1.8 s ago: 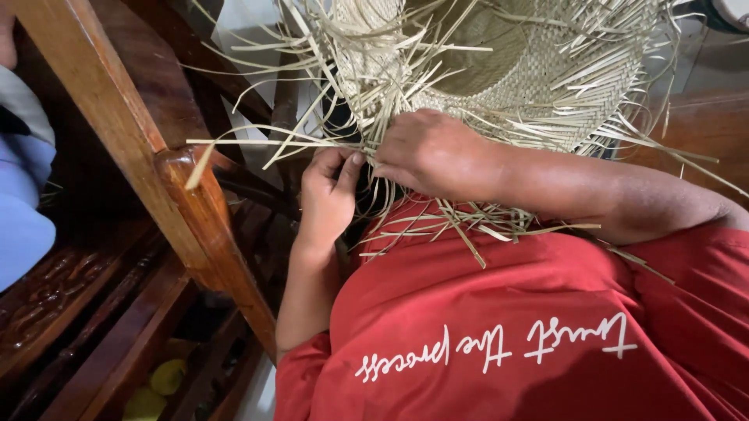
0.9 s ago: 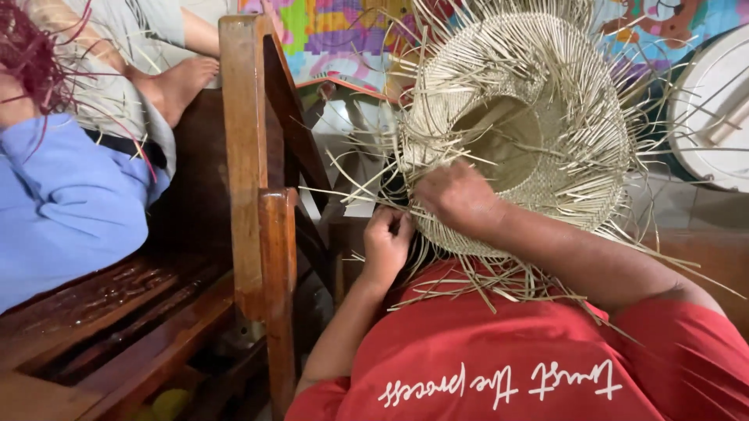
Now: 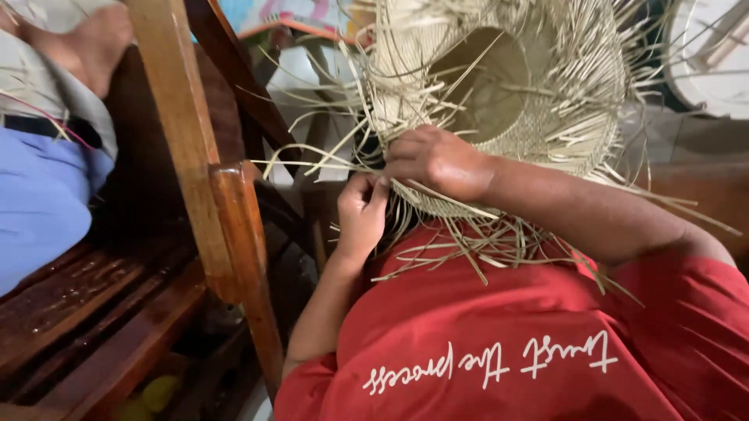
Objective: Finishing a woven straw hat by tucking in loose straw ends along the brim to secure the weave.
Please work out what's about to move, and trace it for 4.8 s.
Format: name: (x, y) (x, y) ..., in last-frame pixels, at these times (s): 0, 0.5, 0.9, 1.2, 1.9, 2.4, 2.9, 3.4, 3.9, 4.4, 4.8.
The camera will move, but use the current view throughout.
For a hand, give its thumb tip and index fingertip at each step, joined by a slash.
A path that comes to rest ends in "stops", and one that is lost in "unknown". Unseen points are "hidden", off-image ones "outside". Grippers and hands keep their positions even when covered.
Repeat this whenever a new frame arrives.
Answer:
woven straw hat: (491, 89) (501, 95) (505, 99) (498, 97) (501, 100) (502, 104) (500, 107) (492, 112) stops
left hand: (385, 183)/(387, 192) (388, 185)/(394, 190) (395, 186)/(395, 186) (391, 183)/(395, 189) (401, 183)/(399, 187) (394, 183)/(390, 182) (395, 186)/(391, 187) (386, 170)/(387, 182) (395, 175)/(390, 178) (393, 176)/(391, 182) (393, 181)/(389, 176)
right hand: (391, 182)/(385, 174) (398, 183)/(392, 181) (384, 175)/(383, 172) (390, 170)/(393, 167) (382, 173)/(385, 173) (406, 162)/(412, 163) (403, 173)/(407, 161) (405, 184)/(411, 192) (414, 170)/(417, 173) (400, 169)/(399, 167) (410, 165)/(403, 151)

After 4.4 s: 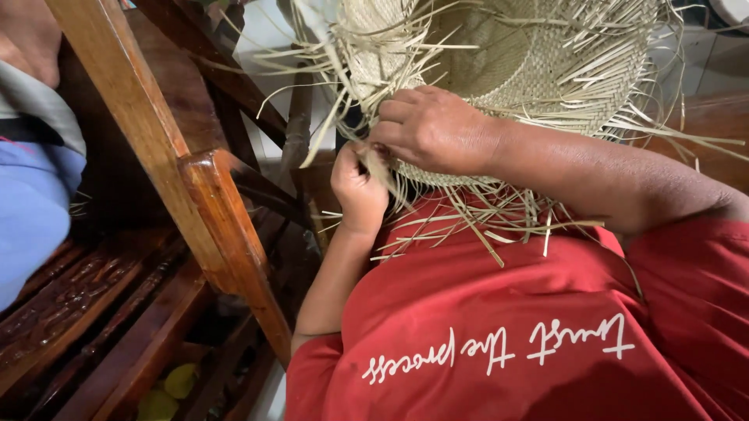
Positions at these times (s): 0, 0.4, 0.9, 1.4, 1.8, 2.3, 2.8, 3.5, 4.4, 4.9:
left hand: (377, 145)/(376, 152) (378, 150)/(373, 146) (365, 141)/(364, 156) (366, 154)/(372, 160) (370, 155)/(374, 157) (365, 153)/(366, 158) (369, 154)/(370, 158) (365, 150)/(369, 152) (372, 149)/(371, 144) (384, 155)/(379, 154)
right hand: (383, 138)/(381, 135) (393, 132)/(382, 118) (387, 177)/(369, 181) (382, 151)/(387, 149) (389, 138)/(394, 135) (396, 120)/(391, 126) (392, 144)/(381, 142) (396, 149)/(386, 144) (384, 142)/(373, 138) (381, 151)/(363, 141)

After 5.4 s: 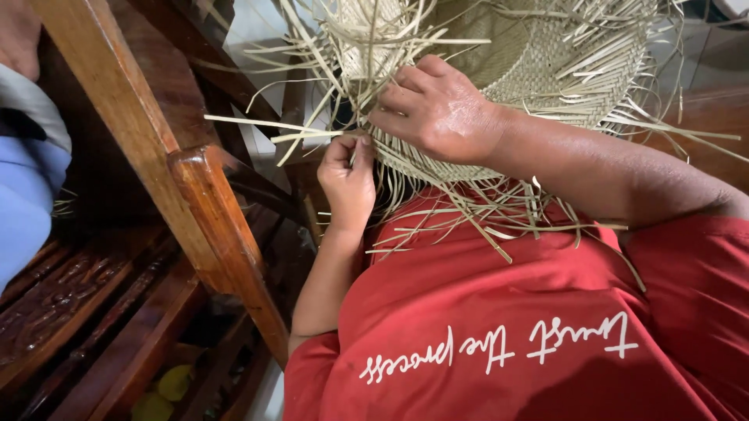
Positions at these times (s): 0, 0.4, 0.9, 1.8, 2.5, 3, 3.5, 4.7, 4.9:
woven straw hat: (487, 54) (486, 55) (484, 57) (489, 61) (486, 71) (484, 74) (484, 71) (490, 66) (489, 66)
right hand: (393, 126)/(376, 111) (388, 126)/(373, 108) (396, 134)/(401, 131) (397, 126)/(393, 119) (393, 155)/(402, 153) (382, 162)/(397, 162) (391, 98)/(401, 99) (374, 138)/(366, 131) (373, 138)/(372, 131)

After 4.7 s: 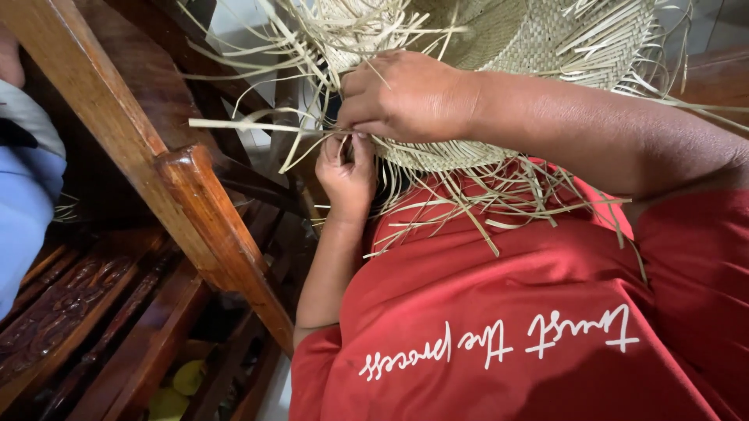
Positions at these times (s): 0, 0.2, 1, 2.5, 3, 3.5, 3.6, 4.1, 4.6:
left hand: (359, 135)/(360, 141) (362, 136)/(358, 137) (360, 137)/(359, 128) (362, 132)/(362, 127) (364, 136)/(360, 127) (360, 129)/(356, 126) (360, 129)/(357, 129) (346, 120)/(347, 137) (351, 135)/(356, 142)
right hand: (362, 128)/(353, 122) (361, 127)/(360, 120) (371, 127)/(373, 125) (391, 113)/(374, 111) (382, 130)/(362, 121) (373, 127)/(373, 120) (370, 128)/(380, 126) (373, 154)/(356, 156) (368, 160)/(370, 160)

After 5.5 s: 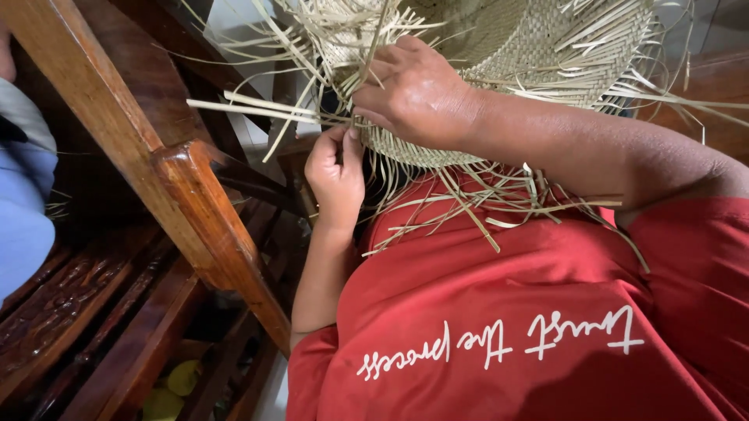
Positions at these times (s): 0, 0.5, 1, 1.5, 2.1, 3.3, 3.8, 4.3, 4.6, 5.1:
left hand: (354, 134)/(353, 133) (351, 134)/(358, 140) (354, 140)/(357, 136) (360, 138)/(360, 144) (358, 128)/(365, 124) (365, 130)/(362, 133) (356, 121)/(357, 122) (358, 122)/(359, 118) (364, 132)/(359, 129) (364, 129)/(359, 127)
right hand: (370, 109)/(375, 98) (376, 122)/(365, 120) (377, 134)/(363, 131) (347, 133)/(340, 130) (387, 130)/(374, 122) (387, 96)/(380, 96) (387, 124)/(389, 126) (407, 123)/(402, 121) (380, 127)/(363, 112) (377, 117)/(376, 110)

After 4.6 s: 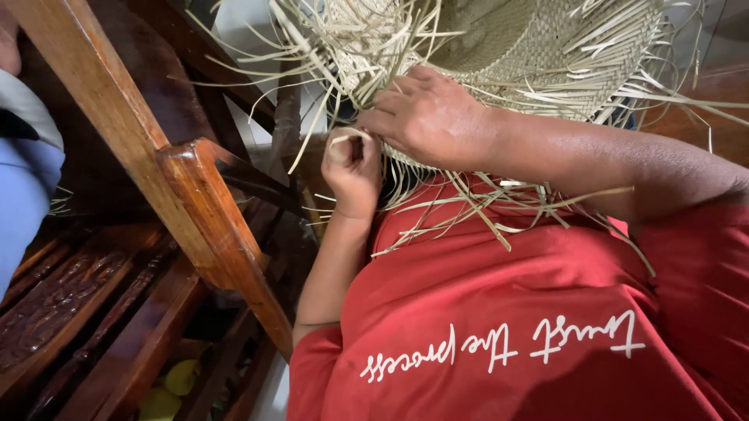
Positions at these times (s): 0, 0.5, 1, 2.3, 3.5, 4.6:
left hand: (369, 137)/(364, 134) (369, 133)/(364, 132) (361, 121)/(357, 129) (355, 136)/(358, 139) (358, 138)/(361, 141) (376, 142)/(369, 135)
right hand: (386, 132)/(369, 117) (383, 122)/(381, 115) (387, 131)/(379, 119) (377, 146)/(389, 131) (379, 140)/(358, 130) (373, 135)/(358, 126)

